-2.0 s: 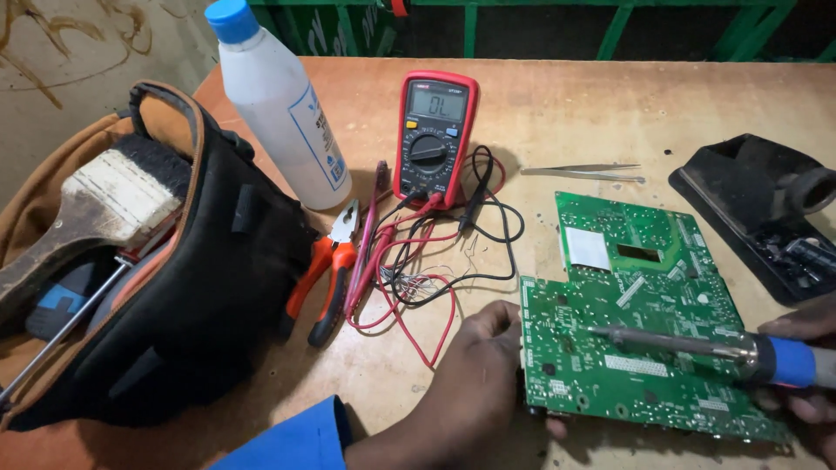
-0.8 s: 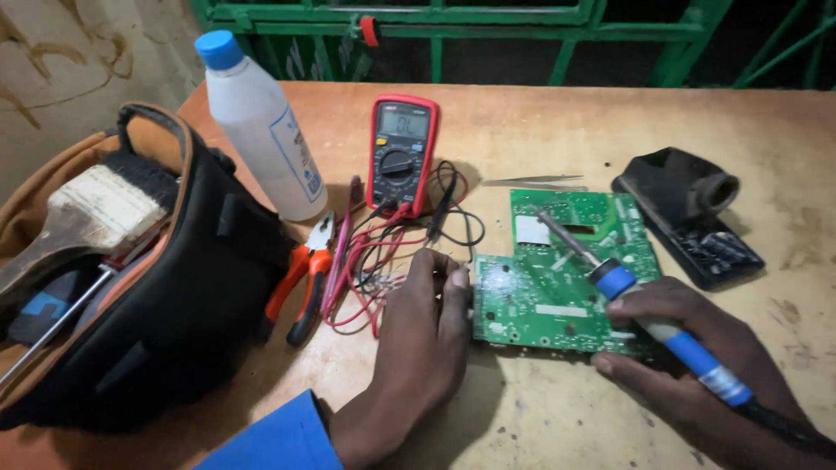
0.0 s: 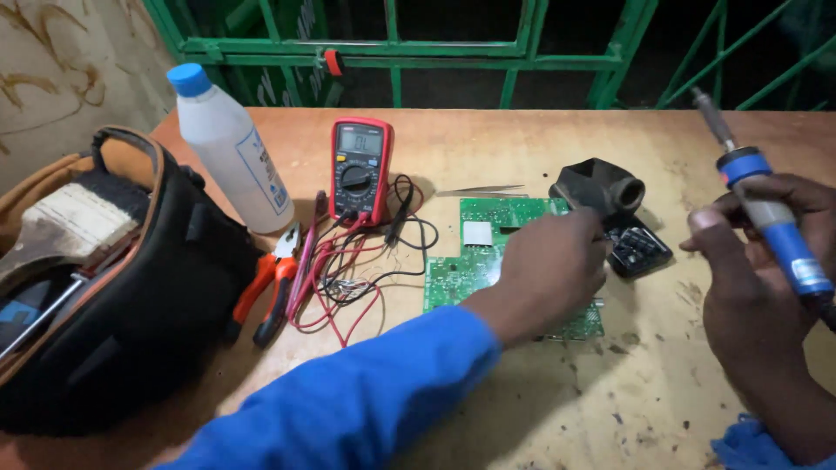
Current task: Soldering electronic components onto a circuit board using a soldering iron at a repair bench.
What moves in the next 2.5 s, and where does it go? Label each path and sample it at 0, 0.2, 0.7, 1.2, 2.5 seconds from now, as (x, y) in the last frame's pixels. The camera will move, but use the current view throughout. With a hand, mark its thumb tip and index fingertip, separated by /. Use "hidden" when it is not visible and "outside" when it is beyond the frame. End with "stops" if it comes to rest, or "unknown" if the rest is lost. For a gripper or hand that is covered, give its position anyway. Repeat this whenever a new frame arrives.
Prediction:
green circuit board: (503, 261) (503, 261) (503, 261) (517, 273) (516, 289)
blue and grey soldering iron: (754, 187) (763, 186) (703, 208) (584, 250) (573, 263)
left hand: (594, 246)/(587, 257) (606, 239)/(601, 233) (524, 248)/(529, 249) (418, 272)/(420, 271) (474, 290)/(483, 286)
right hand: (702, 211)/(751, 186) (711, 204)/(760, 181) (658, 237)/(702, 207) (544, 333)/(574, 254) (538, 359)/(575, 273)

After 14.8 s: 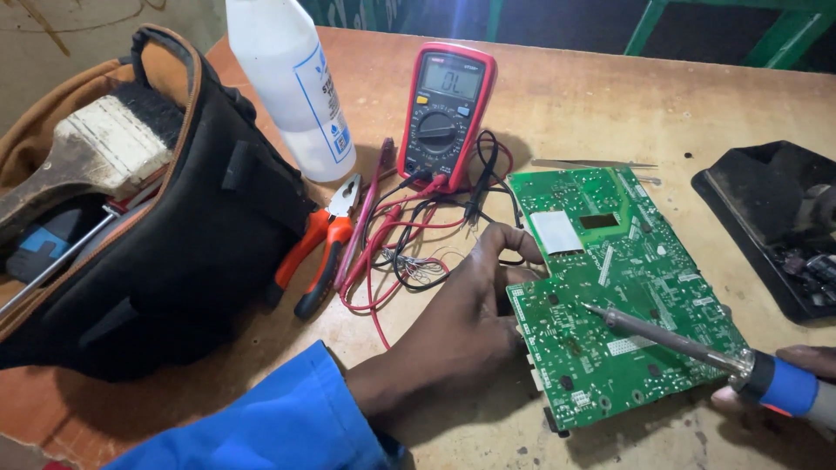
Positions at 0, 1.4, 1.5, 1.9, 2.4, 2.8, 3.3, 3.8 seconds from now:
green circuit board: (617, 298) (702, 339) (702, 339) (702, 339) (702, 339) (702, 339) (626, 323) (650, 282)
blue and grey soldering iron: (788, 388) outside outside outside outside outside (796, 326) (806, 313)
left hand: (568, 318)/(542, 268) (448, 312)/(466, 307) (502, 309)/(522, 312) (812, 295)/outside (817, 255)/outside (620, 255)/(611, 266) (488, 350)/(518, 292) (546, 287)/(550, 284)
right hand: (750, 367)/(757, 372) outside outside outside outside outside (711, 416)/(760, 311) (711, 393)/(770, 302)

